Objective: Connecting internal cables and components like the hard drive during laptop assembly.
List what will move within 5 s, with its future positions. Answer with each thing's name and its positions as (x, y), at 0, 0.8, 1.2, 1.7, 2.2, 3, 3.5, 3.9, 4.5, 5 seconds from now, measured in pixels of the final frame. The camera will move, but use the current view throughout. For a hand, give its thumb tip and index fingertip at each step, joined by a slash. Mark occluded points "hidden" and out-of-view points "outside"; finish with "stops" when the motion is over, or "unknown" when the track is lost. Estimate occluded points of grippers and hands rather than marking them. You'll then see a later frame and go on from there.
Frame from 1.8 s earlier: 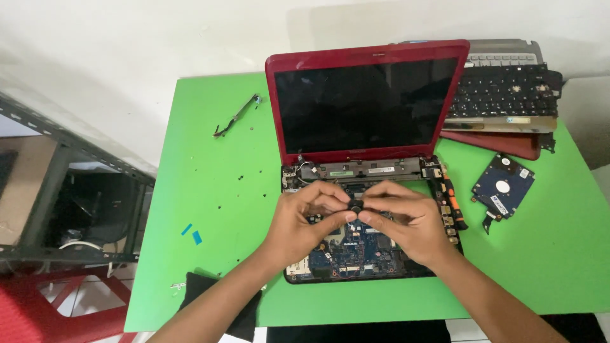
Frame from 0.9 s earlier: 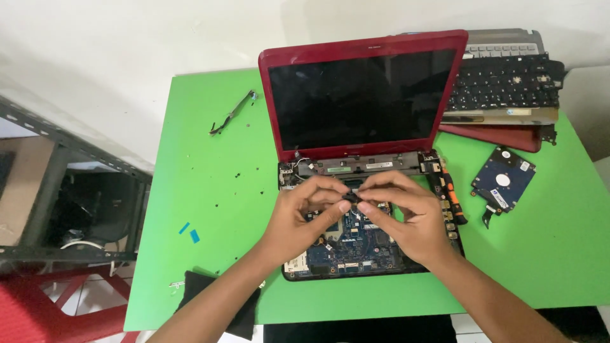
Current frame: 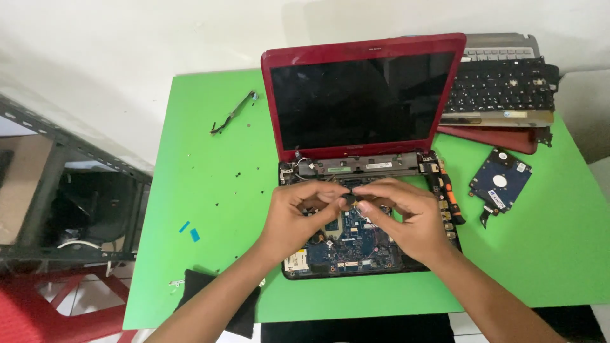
small black wired speaker set: (350, 198) (354, 198) (353, 197) (426, 201) (418, 239) (433, 205) (412, 246) (426, 267) (363, 235) (402, 264)
black rectangular rubber gasket: hidden hidden (334, 191) hidden hidden hidden (264, 185) stops
left hand: (347, 204)/(350, 190) (343, 202)/(348, 195) (337, 200)/(338, 191) (306, 176)/(318, 162) (302, 214)/(319, 208) (307, 228)/(316, 189) (324, 248)/(328, 232) (328, 277)/(336, 264) (285, 274)/(285, 248) (391, 275)/(376, 264)
right hand: (363, 205)/(355, 189) (360, 212)/(351, 184) (360, 212)/(359, 184) (424, 212)/(426, 195) (425, 256)/(411, 233) (437, 218)/(437, 177) (415, 255)/(407, 240) (417, 271)/(407, 260) (366, 243)/(358, 231) (416, 264)/(425, 246)

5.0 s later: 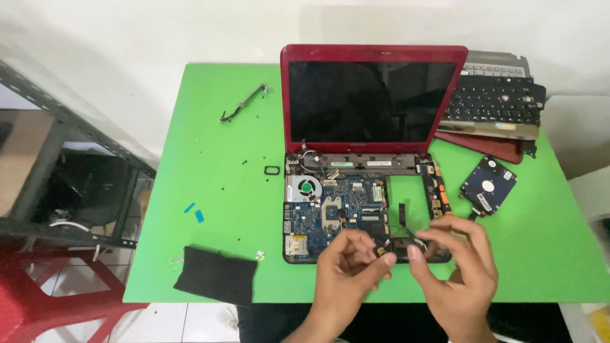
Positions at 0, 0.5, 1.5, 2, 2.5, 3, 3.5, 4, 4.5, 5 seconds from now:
small black wired speaker set: (400, 248) (395, 245) (414, 251) stops
left hand: (389, 258)/(375, 247) (397, 254)/(400, 247) (328, 255)/(327, 244) (322, 260)/(326, 250) (322, 267)/(331, 249) (323, 262)/(324, 255) (319, 260)/(320, 256) (318, 258)/(323, 254) (309, 251)/(318, 250) (323, 257)/(320, 254)
right hand: (413, 248)/(422, 232) (402, 247)/(396, 229) (406, 258)/(396, 239) (408, 259)/(398, 245) stops

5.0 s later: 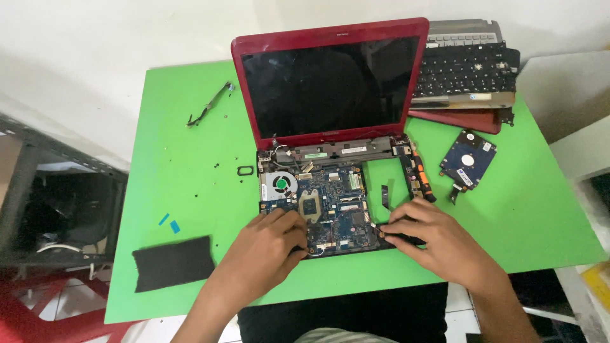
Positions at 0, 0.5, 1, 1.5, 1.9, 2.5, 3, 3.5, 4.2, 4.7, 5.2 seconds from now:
left hand: (304, 252)/(301, 250) (306, 257)/(309, 242) (232, 159)/(237, 160) (209, 134)/(214, 125) (213, 137)/(218, 133) (149, 117)/(154, 114) (200, 175)/(198, 177) (196, 175)/(198, 176) (197, 172)/(203, 165) (204, 164)/(207, 158) (202, 163)/(206, 155)
right hand: (388, 242)/(378, 231) (389, 242)/(382, 238) (399, 231)/(386, 217) (394, 222)/(399, 206) (395, 225)/(395, 218) (330, 216)/(316, 201) (245, 174)/(248, 173) (245, 170)/(255, 174) (233, 169)/(235, 170) (230, 185)/(233, 184) (281, 173)/(271, 166)

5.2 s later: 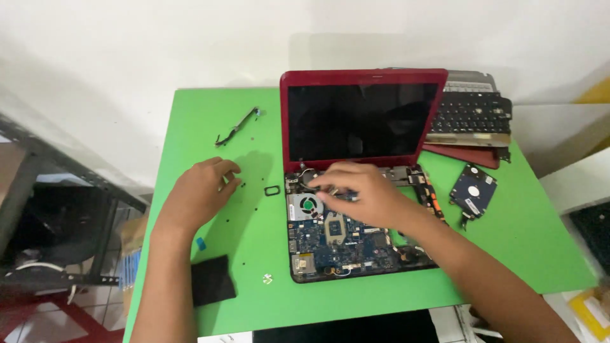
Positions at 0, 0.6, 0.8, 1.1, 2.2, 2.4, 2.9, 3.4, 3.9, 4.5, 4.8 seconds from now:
red Toshiba laptop: (356, 174) (356, 174) (358, 175) (363, 175) (371, 222) stops
black and silver hard drive caddy: hidden hidden hidden hidden (357, 153) (357, 153) (344, 147) (398, 91) (457, 123) (448, 129) (446, 130)
thin black cable with white connectors: hidden hidden hidden hidden (349, 131) (349, 131) (349, 131) (349, 131) (330, 125) (272, 123) (259, 93)
left hand: (235, 183)/(237, 175) (302, 102)/(292, 61) (333, 112)/(323, 65) (323, 106)/(329, 84) (341, 267)/(346, 258) (341, 272)/(346, 258) (341, 279)/(340, 266) (338, 245)/(340, 230) (326, 140)/(325, 146) (272, 122)/(265, 135) (250, 90)/(256, 102)
right hand: (320, 196)/(310, 189) (449, 188)/(488, 165) (449, 189)/(488, 171) (451, 187)/(489, 169) (466, 177)/(481, 165) (422, 144)/(420, 143) (333, 166)/(358, 142) (401, 86)/(402, 71) (460, 114)/(462, 110) (449, 119)/(453, 116) (447, 120)/(451, 121)

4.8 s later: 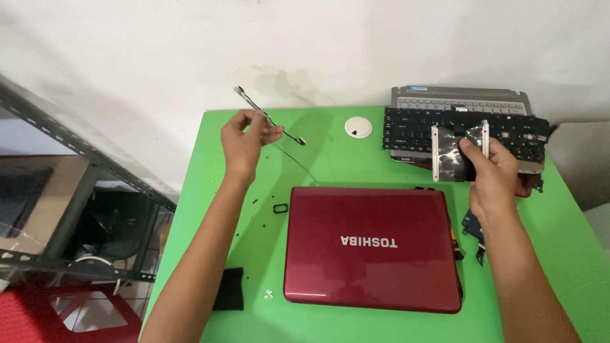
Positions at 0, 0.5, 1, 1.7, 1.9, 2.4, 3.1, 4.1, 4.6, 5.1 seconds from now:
red Toshiba laptop: (372, 248) (372, 248) (372, 248) (373, 250) (375, 250) (374, 243) (380, 237) (372, 224) (369, 205) (367, 196)
black and silver hard drive caddy: (460, 152) (414, 154) (362, 165) (362, 165) (362, 165) (362, 165) (362, 165) hidden hidden hidden
thin black cable with white connectors: (269, 116) (286, 168) (392, 233) (478, 198) (496, 199) (506, 227) (464, 217) stops
left hand: (261, 113)/(266, 124) (286, 170)/(280, 179) (388, 251)/(377, 253) (368, 319)/(382, 253) (364, 317)/(383, 263) (370, 301)/(376, 267) (372, 289)/(384, 244) (384, 169)/(387, 169) (383, 119)/(368, 111) (362, 95)/(351, 84)
right hand: (463, 141)/(468, 142) (425, 157)/(431, 136) (392, 216)/(379, 196) (479, 152)/(473, 157) (496, 146)/(497, 165) (471, 198)/(455, 204) (466, 233)/(433, 219) (438, 237)/(448, 231) stops

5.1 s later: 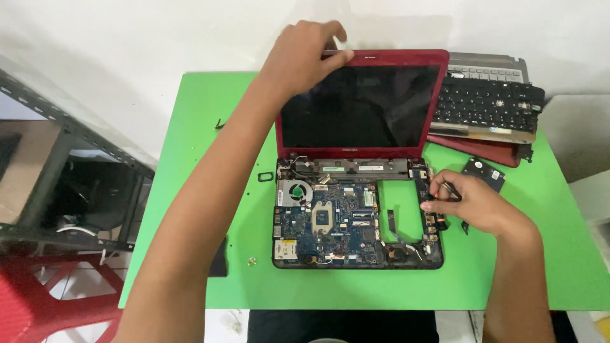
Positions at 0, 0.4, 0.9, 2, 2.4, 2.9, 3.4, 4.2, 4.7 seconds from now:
thin black cable with white connectors: (452, 191) (450, 191) (450, 191) (485, 192) (430, 186) (402, 184) (381, 210) (389, 225) (405, 263)
left hand: (352, 53)/(341, 42) (278, 131)/(279, 136) (281, 130)/(279, 129) (275, 136)/(264, 111) (348, 189)/(358, 174) (365, 211)/(370, 189) (365, 229)/(372, 208) (368, 228)/(368, 225) (385, 261)/(376, 262)
right hand: (424, 208)/(433, 200) (423, 209)/(431, 201) (422, 208)/(431, 202) (480, 158)/(460, 153) (464, 163)/(461, 148) (423, 191)/(420, 176) (408, 217)/(405, 206) (417, 233)/(412, 217) (426, 269)/(431, 269)

